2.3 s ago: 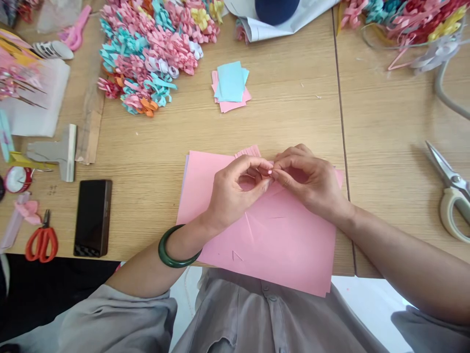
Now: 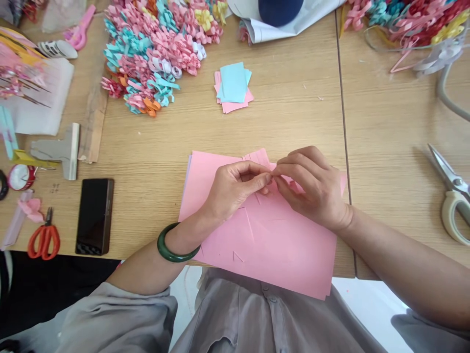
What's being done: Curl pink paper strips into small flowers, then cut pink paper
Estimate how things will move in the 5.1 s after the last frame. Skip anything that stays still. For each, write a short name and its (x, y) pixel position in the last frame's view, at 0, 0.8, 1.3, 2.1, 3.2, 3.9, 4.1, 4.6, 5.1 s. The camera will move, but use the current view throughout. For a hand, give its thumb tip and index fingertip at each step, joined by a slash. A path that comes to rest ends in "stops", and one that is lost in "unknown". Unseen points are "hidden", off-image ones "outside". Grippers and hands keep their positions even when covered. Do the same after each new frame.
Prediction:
pink fringed paper piece with curled strips: (267, 169) (265, 168) (266, 169) (263, 170) (262, 160) (252, 142) (250, 138) (250, 141) (246, 141)
left hand: (276, 175)/(272, 176) (276, 176)/(276, 178) (275, 175)/(273, 177) (270, 174)/(270, 180) (274, 166)/(272, 171) (259, 144)/(257, 149) (256, 142)/(255, 146) (253, 147)/(255, 148) (256, 151)/(258, 154)
right hand: (277, 175)/(273, 179) (280, 171)/(279, 178) (279, 173)/(275, 177) (276, 174)/(276, 177) (281, 163)/(277, 163) (280, 116)/(272, 124) (267, 144)/(261, 143) (256, 152)/(257, 154) (260, 151)/(260, 151)

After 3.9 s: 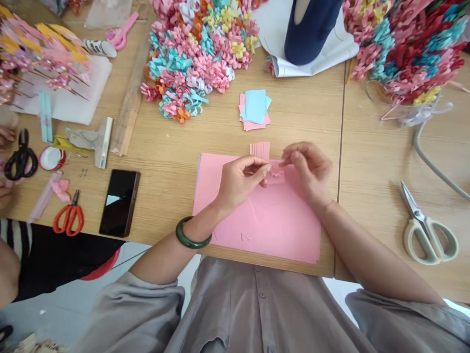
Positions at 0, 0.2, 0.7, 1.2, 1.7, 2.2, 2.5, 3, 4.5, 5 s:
right hand: (292, 150)/(285, 152) (278, 166)/(273, 164) (268, 170)/(268, 171) (272, 169)/(272, 170) (271, 170)/(271, 171) (270, 170)/(269, 169) (270, 170)/(269, 171) (271, 171)/(267, 171) (272, 170)/(268, 170) (272, 170)/(271, 173)

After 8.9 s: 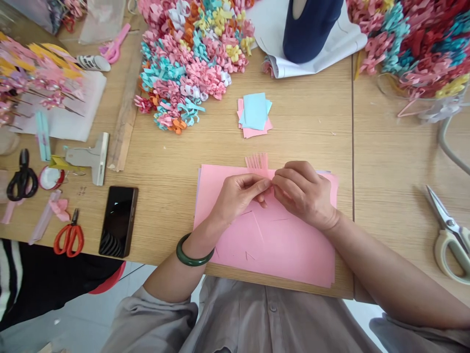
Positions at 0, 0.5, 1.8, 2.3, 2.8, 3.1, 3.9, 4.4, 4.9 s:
pink fringed paper piece with curled strips: (263, 174) (264, 173) (263, 176) (268, 177) (263, 178) (267, 186) (276, 195) stops
left hand: (273, 180)/(270, 190) (272, 184)/(268, 182) (267, 185)/(266, 173) (246, 162)/(238, 144) (256, 168)/(242, 142) (269, 180)/(265, 158) (278, 199)/(286, 171) (274, 185)/(272, 169) (262, 175)/(271, 172)
right hand: (278, 181)/(272, 186) (273, 183)/(271, 181) (269, 182)/(271, 184) (281, 172)/(283, 181) (279, 174)/(281, 183) (290, 164)/(285, 172) (277, 174)/(282, 199) (279, 176)/(282, 187) (280, 182)/(280, 191)

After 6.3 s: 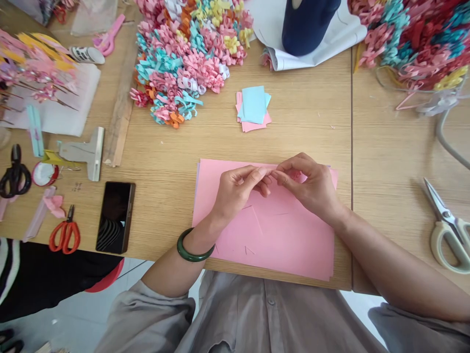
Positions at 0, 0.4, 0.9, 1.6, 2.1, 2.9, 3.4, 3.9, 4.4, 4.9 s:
left hand: (265, 168)/(273, 177) (272, 175)/(271, 182) (271, 172)/(270, 179) (271, 175)/(270, 179) (268, 177)/(269, 179) (272, 177)/(272, 177) (269, 178)/(270, 180) (269, 171)/(274, 172) (272, 178)/(270, 179) (271, 176)/(273, 174)

